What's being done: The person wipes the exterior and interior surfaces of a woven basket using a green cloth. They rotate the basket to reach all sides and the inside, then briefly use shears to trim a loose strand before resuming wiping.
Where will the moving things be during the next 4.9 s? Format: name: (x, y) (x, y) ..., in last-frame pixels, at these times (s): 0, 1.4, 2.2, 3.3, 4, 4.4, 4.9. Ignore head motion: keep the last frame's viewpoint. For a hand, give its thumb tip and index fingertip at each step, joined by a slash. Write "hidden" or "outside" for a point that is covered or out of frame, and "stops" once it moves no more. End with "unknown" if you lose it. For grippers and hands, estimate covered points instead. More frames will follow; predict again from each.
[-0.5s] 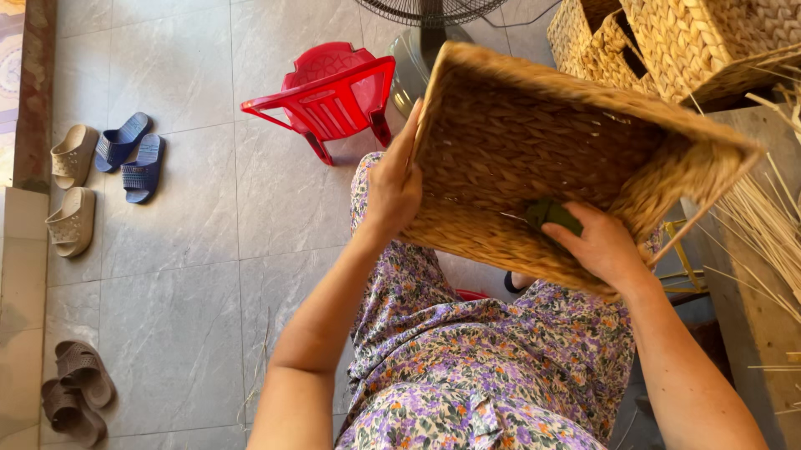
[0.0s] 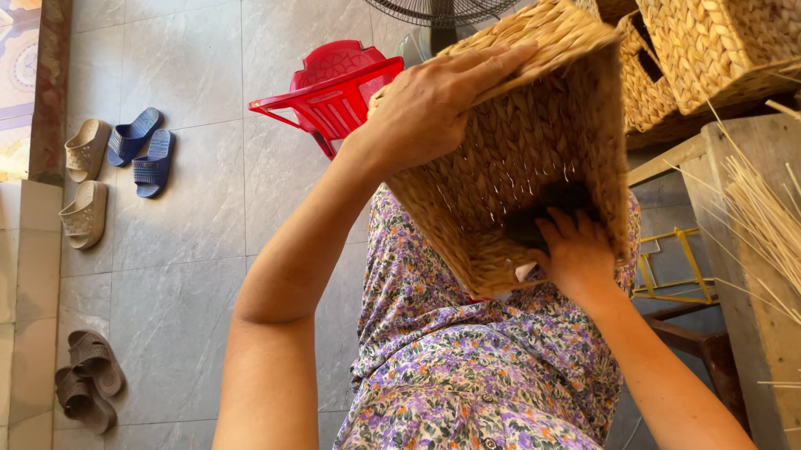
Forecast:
woven rectangular basket: (513, 150) (522, 173) (518, 166) (519, 173) (522, 175) (519, 167) (516, 168)
dark green cloth: (548, 215) (472, 246) (484, 245) (501, 251) (498, 253) (508, 241) (488, 250)
left hand: (460, 97)/(536, 39) (446, 107)/(433, 86) (436, 103)/(424, 81) (442, 102)/(430, 80) (441, 101)/(430, 80) (435, 101)/(424, 80) (430, 142)/(399, 92)
right hand: (531, 251)/(538, 218) (449, 256)/(453, 241) (461, 262)/(469, 246) (468, 260)/(479, 252) (460, 261)/(474, 252) (515, 254)/(529, 240) (475, 267)/(486, 249)

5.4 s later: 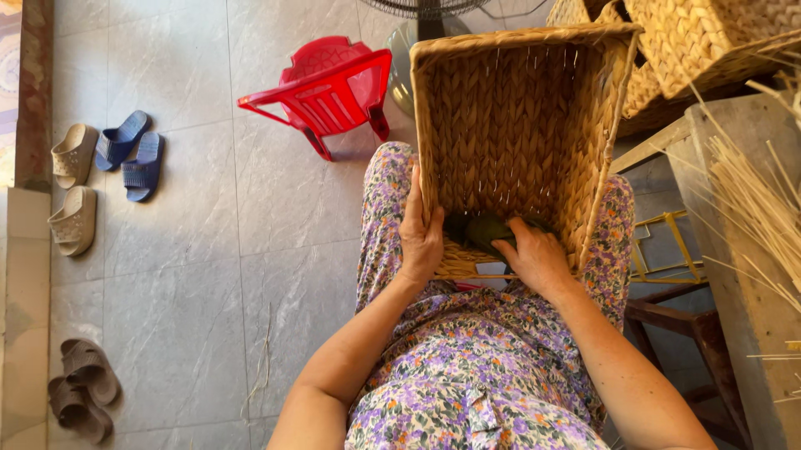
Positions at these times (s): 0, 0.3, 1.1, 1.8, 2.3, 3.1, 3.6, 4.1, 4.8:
woven rectangular basket: (519, 150) (565, 143) (529, 205) (517, 189) (519, 186) (523, 188) (518, 195) (527, 190) (525, 190)
dark green cloth: (486, 230) (494, 210) (458, 244) (495, 233) (531, 228) (531, 229) (466, 235) (520, 231) (523, 231)
left hand: (440, 208)/(417, 166) (455, 146)/(492, 96) (457, 167)/(531, 140) (402, 191)/(371, 139) (398, 204)/(374, 146) (399, 204)/(378, 148) stops
right hand: (496, 241)/(510, 227) (501, 215)/(506, 196) (429, 264)/(428, 244) (483, 246)/(485, 230) (550, 239)/(547, 221) (544, 243)/(547, 227) (430, 256)/(433, 239) (522, 244)/(530, 231) (542, 244)/(548, 234)

